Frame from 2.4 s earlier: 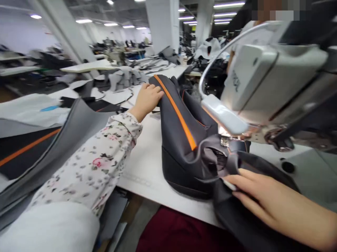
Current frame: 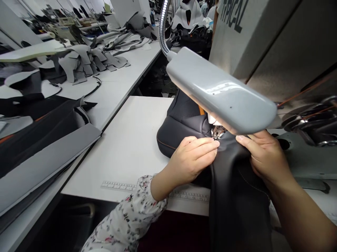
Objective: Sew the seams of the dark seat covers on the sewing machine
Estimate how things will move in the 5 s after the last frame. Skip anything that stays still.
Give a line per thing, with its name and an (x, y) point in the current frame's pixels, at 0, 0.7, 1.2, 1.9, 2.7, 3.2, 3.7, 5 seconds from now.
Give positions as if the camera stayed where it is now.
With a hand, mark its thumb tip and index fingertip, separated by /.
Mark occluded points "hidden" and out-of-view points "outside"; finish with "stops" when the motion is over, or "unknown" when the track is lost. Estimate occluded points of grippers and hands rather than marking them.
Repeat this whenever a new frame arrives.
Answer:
dark seat cover with orange stripe: (221, 157) (221, 155) (218, 155) (218, 153) (211, 153) (205, 150) (212, 152) (212, 153)
blue thread snips: (291, 188) (291, 188) (291, 188) (291, 188) hidden hidden (299, 170) (284, 170)
left hand: (212, 156)/(219, 155) (213, 158)/(217, 157) (210, 154)/(215, 157) (277, 188)/(246, 167) (251, 163)/(246, 141) (243, 165)/(239, 164) (247, 172)/(248, 148) (241, 183)/(245, 165)
right hand: (237, 136)/(232, 132) (235, 136)/(228, 132) (235, 132)/(228, 130) (249, 185)/(240, 172) (288, 170)/(272, 149) (231, 136)/(235, 141) (250, 158)/(250, 145) (267, 168)/(268, 155)

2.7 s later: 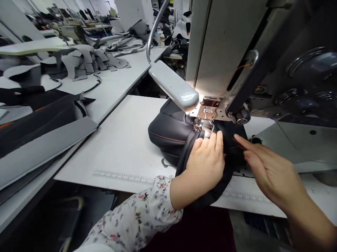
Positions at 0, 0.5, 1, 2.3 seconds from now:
blue thread snips: hidden hidden (253, 154) (244, 154)
left hand: (222, 152)/(220, 134) (217, 154)/(215, 154) (214, 155)/(219, 138) (212, 165)/(217, 152)
right hand: (246, 155)/(238, 140) (209, 130)/(212, 134) (220, 146)/(223, 137) (232, 154)/(233, 144)

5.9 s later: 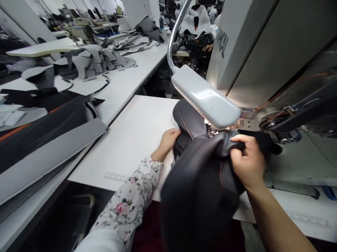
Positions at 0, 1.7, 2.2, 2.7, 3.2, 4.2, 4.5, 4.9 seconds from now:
dark seat cover with orange stripe: (205, 165) (221, 165) (220, 160) (209, 153) (213, 160) (214, 161) (211, 159) (211, 156)
left hand: (180, 126)/(178, 127) (203, 152)/(212, 154) (190, 154)/(200, 153) (174, 125)/(185, 136) (174, 144)/(184, 136) (195, 159)/(199, 164) (195, 153)/(200, 158) (195, 141)/(208, 150)

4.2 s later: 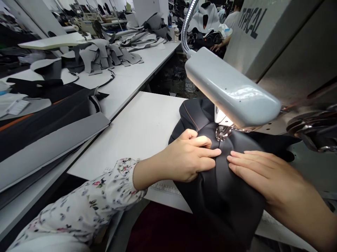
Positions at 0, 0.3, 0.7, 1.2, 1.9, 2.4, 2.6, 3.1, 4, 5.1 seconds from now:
dark seat cover with orange stripe: (221, 165) (218, 162) (218, 159) (219, 160) (221, 153) (221, 149) (223, 150) (222, 149) (214, 154) (216, 152)
left hand: (200, 161)/(204, 167) (200, 155)/(206, 160) (201, 141)/(215, 152) (204, 149)/(226, 146) (213, 175)/(214, 174) (213, 177)/(222, 169) (208, 174)/(210, 175) (208, 164)/(210, 167) (210, 158)/(218, 159) (226, 152)/(223, 156)
right hand: (252, 174)/(230, 169) (250, 163)/(231, 160) (246, 152)/(232, 148) (254, 155)/(247, 143) (245, 209)/(238, 185) (217, 196)/(215, 179) (217, 193)/(213, 172) (217, 179)/(213, 163) (228, 164)/(219, 152) (261, 162)/(262, 144)

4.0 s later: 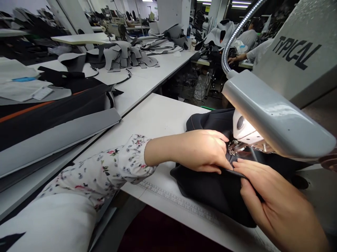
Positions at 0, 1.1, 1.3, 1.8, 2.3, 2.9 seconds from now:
dark seat cover with orange stripe: (226, 168) (229, 167) (227, 162) (221, 162) (216, 155) (216, 154)
left hand: (222, 172)/(229, 174) (241, 169)/(236, 172) (238, 176)/(238, 168) (226, 167)/(230, 166) (225, 166)/(232, 171) (229, 166)/(237, 167)
right hand: (243, 182)/(233, 167) (275, 185)/(278, 166) unknown

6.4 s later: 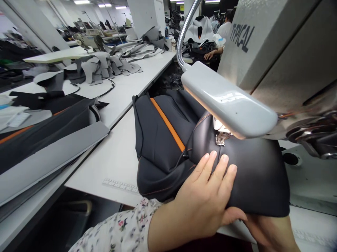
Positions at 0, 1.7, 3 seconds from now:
dark seat cover with orange stripe: (205, 150) (201, 145) (198, 136)
left hand: (248, 226)/(234, 168) (219, 186)/(231, 176) (226, 171)/(232, 163)

